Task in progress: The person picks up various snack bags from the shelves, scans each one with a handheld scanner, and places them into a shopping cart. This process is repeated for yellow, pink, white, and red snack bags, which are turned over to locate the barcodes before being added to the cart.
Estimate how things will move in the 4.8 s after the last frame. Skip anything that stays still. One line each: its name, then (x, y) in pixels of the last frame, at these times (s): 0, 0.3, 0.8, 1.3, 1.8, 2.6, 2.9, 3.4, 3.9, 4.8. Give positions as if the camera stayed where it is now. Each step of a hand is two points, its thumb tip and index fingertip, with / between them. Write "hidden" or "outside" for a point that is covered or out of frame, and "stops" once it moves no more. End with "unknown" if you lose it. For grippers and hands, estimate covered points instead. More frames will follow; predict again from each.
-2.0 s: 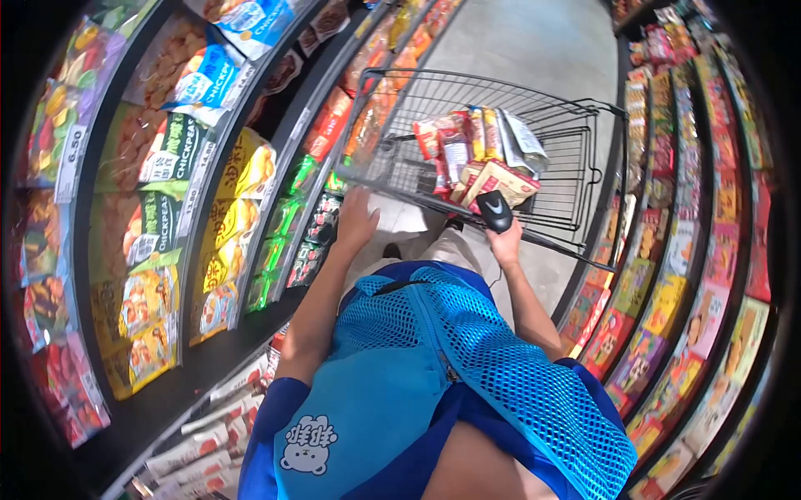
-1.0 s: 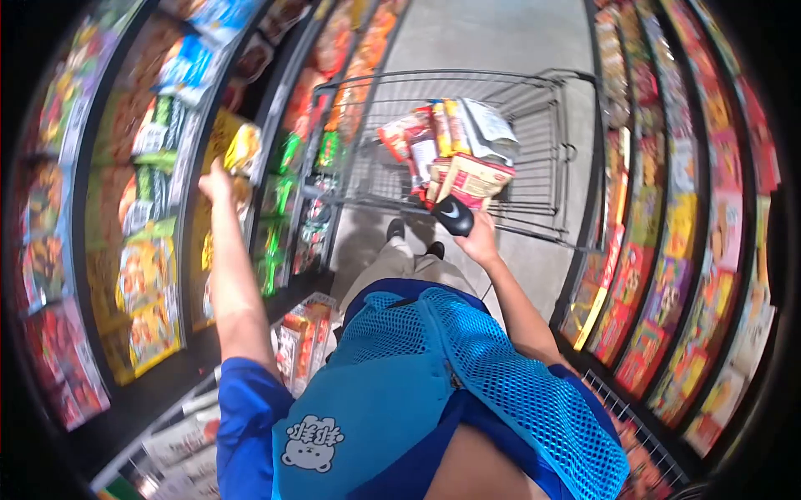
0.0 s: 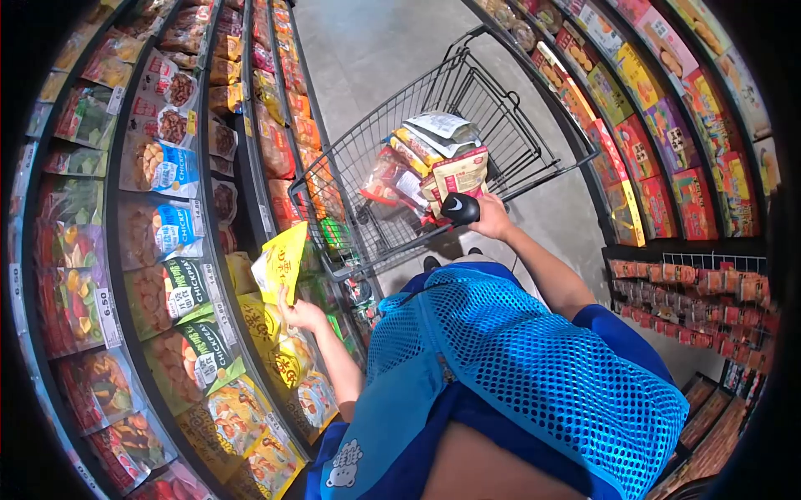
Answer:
black handheld barcode scanner: (459, 209) (460, 200) (362, 204) (365, 233) (364, 238) (403, 235) (376, 234) (447, 223) (492, 242) (433, 236)
yellow chestnut snack bag: (282, 264) (299, 290) (311, 280) (324, 284) (316, 270) (279, 232) (279, 233) (312, 226) (352, 221) (358, 233)
left hand: (289, 296)/(286, 289) (259, 291)/(261, 289) (253, 249)/(279, 245) (280, 294)/(296, 267) (313, 297)/(316, 285) (275, 255)/(271, 247) (275, 255)/(273, 247) (305, 231)/(304, 230) (349, 232)/(350, 238) (276, 322)/(270, 323)
right hand: (469, 226)/(467, 207) (468, 220)/(464, 201) (376, 238)/(360, 205) (378, 263)/(366, 241) (382, 260)/(371, 226) (418, 255)/(414, 245) (396, 260)/(387, 249) (455, 248)/(453, 235) (493, 266)/(494, 263) (445, 256)/(440, 242)

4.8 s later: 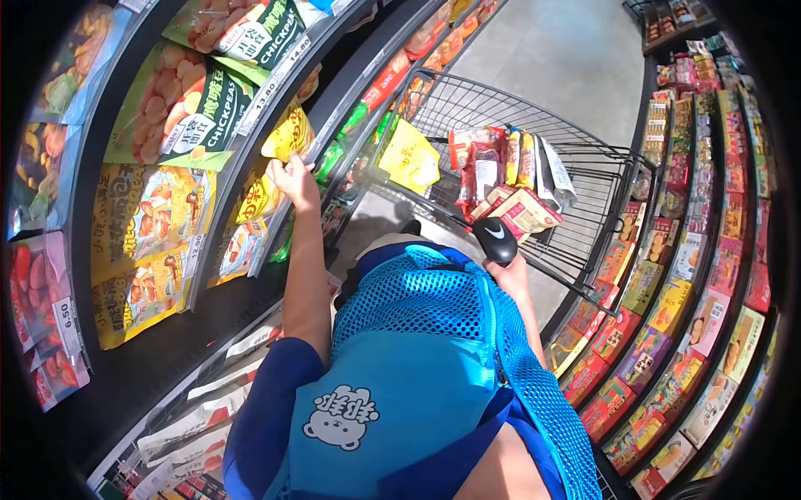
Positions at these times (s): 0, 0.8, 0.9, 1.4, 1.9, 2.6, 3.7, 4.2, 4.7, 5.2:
black handheld barcode scanner: (494, 240) (550, 261) (576, 256) (591, 291) (603, 296) (566, 299) (578, 305) (562, 310) (530, 254) (519, 258)
yellow chestnut snack bag: (289, 134) (429, 215) (475, 232) (538, 328) (538, 307) (547, 228) (474, 143) (469, 159) (444, 176) (444, 176)
yellow chestnut snack bag: (258, 196) (258, 196) (258, 196) (258, 196) (258, 196) (258, 196) (258, 196) (258, 196) (256, 193) (309, 193)
left hand: (293, 154)/(285, 148) (411, 157)/(415, 173) (456, 173)/(459, 192) (539, 270)/(552, 276) (493, 315)/(514, 296) (515, 243)/(509, 214) (443, 141)/(447, 140) (437, 159)/(440, 158) (254, 213)/(233, 221) (298, 223)/(299, 223)
right hand: (487, 264)/(492, 249) (530, 278)/(535, 262) (553, 272)/(562, 254) (570, 316)/(578, 293) (582, 315)/(589, 303) (561, 319)/(567, 303) (566, 324)/(566, 318) (548, 325)/(549, 320) (521, 276)/(520, 271) (510, 280)/(515, 270)

